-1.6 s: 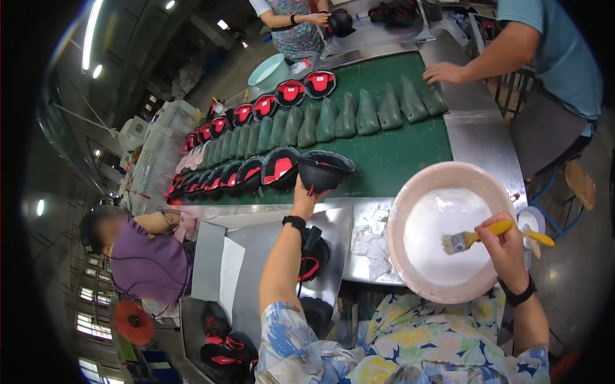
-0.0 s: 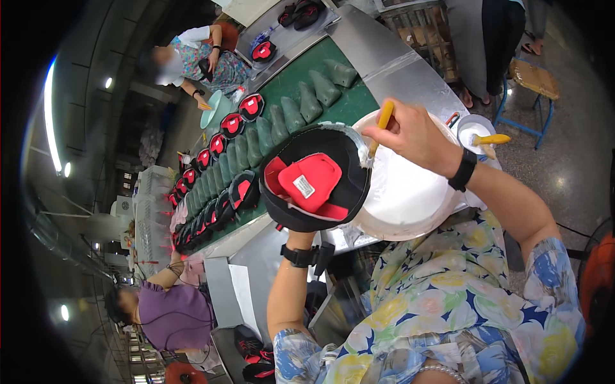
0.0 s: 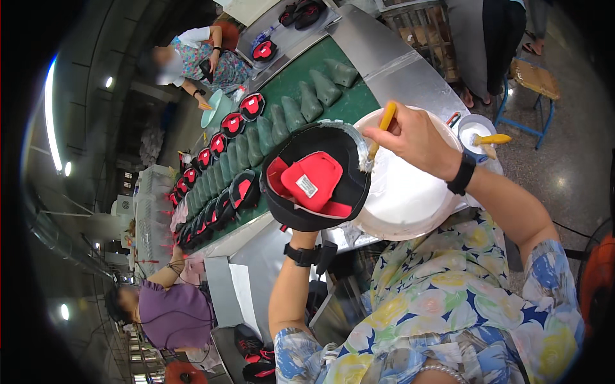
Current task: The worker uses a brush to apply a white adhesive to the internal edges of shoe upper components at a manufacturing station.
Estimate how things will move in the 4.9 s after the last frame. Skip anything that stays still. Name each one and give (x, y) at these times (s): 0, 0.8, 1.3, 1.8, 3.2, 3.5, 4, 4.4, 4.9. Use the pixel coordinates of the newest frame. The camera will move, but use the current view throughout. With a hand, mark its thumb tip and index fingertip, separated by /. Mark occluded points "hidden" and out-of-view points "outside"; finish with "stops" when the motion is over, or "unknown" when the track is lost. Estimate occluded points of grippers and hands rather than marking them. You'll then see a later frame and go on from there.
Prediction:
yellow-handled glue brush: (379, 135) (362, 166) (388, 158) (397, 146) (439, 157) (439, 159) (422, 165) (424, 167) (396, 187)
black and red shoe upper: (317, 178) (350, 211) (357, 206) (358, 204) (286, 161) stops
black and red shoe upper: hidden hidden hidden hidden hidden hidden (323, 320) (301, 255) (268, 261)
black and red shoe upper: hidden hidden hidden hidden hidden hidden (323, 292) (289, 237) (287, 241)
left hand: (311, 198)/(304, 177) (336, 191)/(346, 175) (339, 197)/(344, 179) (327, 198)/(329, 181) (327, 178)/(324, 180) (306, 191)/(300, 182) (320, 308)/(310, 288) (286, 258)/(268, 249) (259, 273)/(251, 266)
right hand: (369, 134)/(385, 128) (368, 177)/(369, 159) (378, 161)/(385, 149) (393, 161)/(395, 147) (443, 145)/(443, 141) (444, 143)/(442, 139) (423, 152)/(421, 148) (422, 156)/(424, 152) (397, 196)/(398, 186)

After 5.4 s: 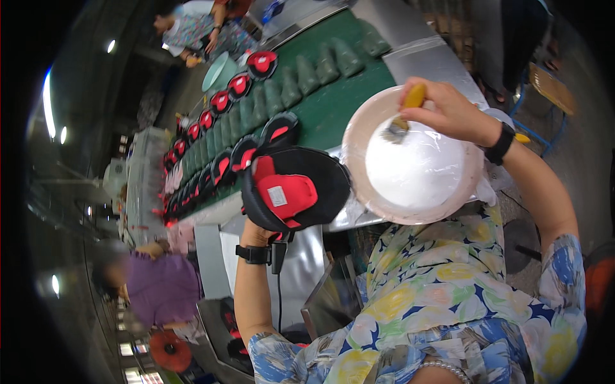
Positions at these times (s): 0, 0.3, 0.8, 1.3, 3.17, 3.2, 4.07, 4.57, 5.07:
yellow-handled glue brush: (406, 113) (394, 100) (401, 135) (409, 118) (424, 134) (418, 134) (383, 100) (403, 129) (394, 155)
black and red shoe upper: (294, 189) (334, 165) (332, 146) (351, 177) (289, 123) stops
black and red shoe upper: (272, 220) (272, 220) (272, 220) (272, 220) (272, 220) (272, 220) (344, 165) (335, 145) (347, 155)
left hand: (267, 189)/(265, 163) (294, 152)/(293, 129) (311, 154)/(294, 135) (316, 155)/(332, 140) (263, 186)/(261, 168) (267, 201)/(266, 181) (314, 160)/(308, 138) (311, 154)/(312, 143) (318, 162)/(314, 145)
right hand: (404, 115)/(407, 106) (389, 109)/(396, 98) (398, 121)/(409, 124) (412, 115)/(411, 106) (423, 137)/(424, 129) (417, 138)/(418, 129) (380, 109)/(387, 91) (397, 120)/(407, 121) (402, 156)/(386, 151)

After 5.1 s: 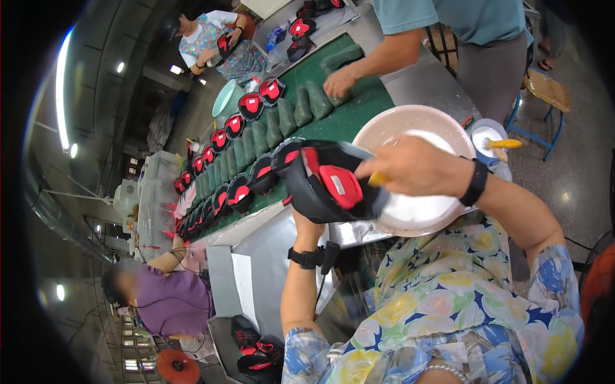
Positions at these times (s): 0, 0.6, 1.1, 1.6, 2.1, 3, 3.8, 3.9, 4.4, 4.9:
yellow-handled glue brush: (377, 180) (355, 195) (401, 155) (409, 135) (443, 163) (429, 172) (407, 202) (411, 201) (410, 186) (397, 165)
black and red shoe upper: (334, 182) (372, 226) (365, 210) (333, 179) (311, 145) (283, 164) stops
black and red shoe upper: (259, 368) (259, 368) (259, 368) (259, 368) (259, 368) (259, 356) (272, 230) (280, 226) (305, 244) (307, 235)
left hand: (313, 189)/(309, 173) (349, 187)/(360, 171) (340, 185)/(351, 167) (322, 191)/(309, 171) (304, 156)/(301, 150) (275, 349)/(256, 360) (264, 236)/(267, 232) (270, 244)/(275, 237) (293, 254)/(296, 255) (302, 258)/(298, 241)
right hand: (384, 180)/(369, 176) (355, 207)/(354, 197) (395, 162)/(398, 151) (408, 143)/(409, 131) (445, 162)/(446, 156) (429, 163)/(427, 160) (407, 199)/(410, 193) (411, 197)/(413, 190) (411, 182)/(413, 175) (392, 168)/(397, 161)

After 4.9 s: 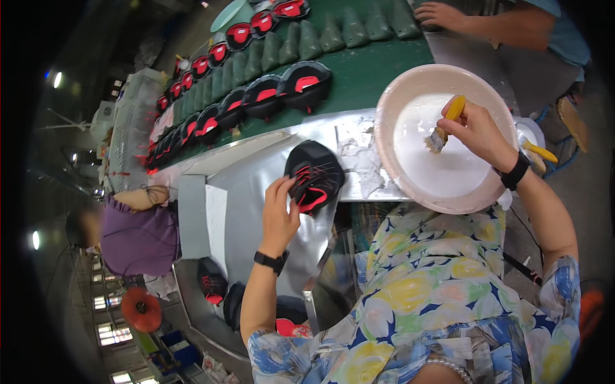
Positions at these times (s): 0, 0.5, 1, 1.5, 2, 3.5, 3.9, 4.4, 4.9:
yellow-handled glue brush: (445, 125) (462, 112) (470, 70) (452, 112) (445, 138) (479, 96) (506, 115) (505, 142) (496, 136)
black and red shoe upper: (313, 176) (288, 147) (388, 121) (394, 104) (387, 126) (421, 162) (376, 108) (335, 77) (305, 78)
left hand: (299, 202)/(298, 181) (263, 156)/(257, 137) (331, 115)/(330, 97) (339, 101)/(345, 87) (341, 116)/(345, 102) (373, 132)/(374, 114) (333, 109)/(335, 95) (326, 105)/(310, 94) (260, 294)/(242, 287)
right hand: (440, 125)/(444, 120) (455, 123)/(459, 112) (463, 74)/(468, 63) (455, 99)/(455, 108) (449, 136)/(442, 122) (479, 108)/(484, 97) (506, 123)/(509, 117) (507, 141)/(508, 135) (507, 124)/(504, 125)

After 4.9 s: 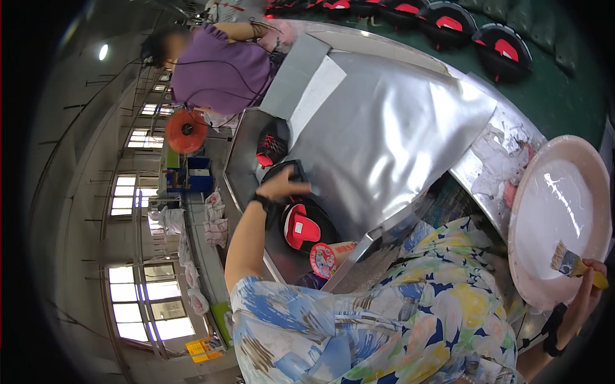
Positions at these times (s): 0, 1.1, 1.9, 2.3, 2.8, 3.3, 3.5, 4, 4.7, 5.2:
yellow-handled glue brush: (579, 268) (584, 253) (605, 213) (603, 222) (591, 242) (577, 247) (592, 227) (583, 249) (548, 263) (582, 273)
black and red shoe upper: (284, 180) (435, 128) (508, 153) (545, 151) (576, 168) (511, 238) (532, 226) (528, 203) (517, 140) (523, 74)
left hand: (318, 186)/(305, 167) (398, 122)/(424, 115) (458, 89)/(467, 69) (494, 114)/(502, 89) (531, 118)/(540, 93) (534, 169)/(545, 154) (529, 151)/(544, 159) (509, 131)/(528, 135) (474, 111)/(488, 110) (504, 77)/(505, 62)
right hand: (591, 273)/(589, 269) (585, 262)/(587, 260) (598, 219)/(603, 213) (607, 218)/(604, 221) (598, 239)/(593, 230) (567, 253)/(581, 245) (584, 228)/(592, 222) (572, 254)/(583, 253) (546, 268)/(556, 262) (584, 275)/(587, 275)

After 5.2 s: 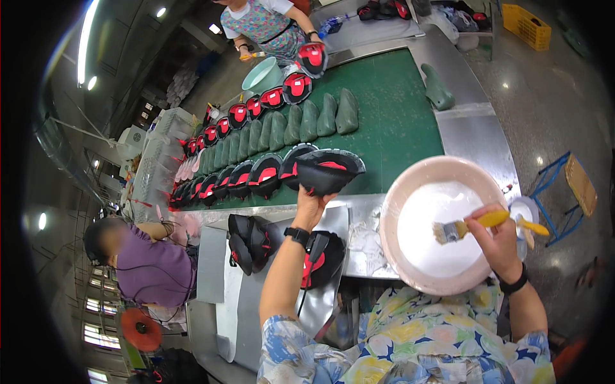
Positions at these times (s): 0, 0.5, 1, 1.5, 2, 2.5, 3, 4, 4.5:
yellow-handled glue brush: (469, 226) (475, 208) (423, 223) (435, 235) (418, 173) (436, 176) (419, 223) (435, 211) (466, 205)
black and red shoe upper: (328, 171) (314, 161) stops
black and red shoe upper: (322, 259) (322, 259) (301, 225) (328, 233) hidden hidden hidden (366, 241) (348, 208)
left hand: (322, 183)/(318, 171) (287, 206)/(292, 189) (296, 246)/(291, 240) (312, 255)/(323, 244) unknown
right hand: (472, 224)/(475, 219) (476, 204)/(478, 200) (419, 224)/(426, 220) (431, 242)/(435, 235) (413, 181)/(420, 169) (425, 174)/(442, 172) (414, 217)/(422, 218) (428, 210)/(436, 202) (465, 204)/(471, 199)

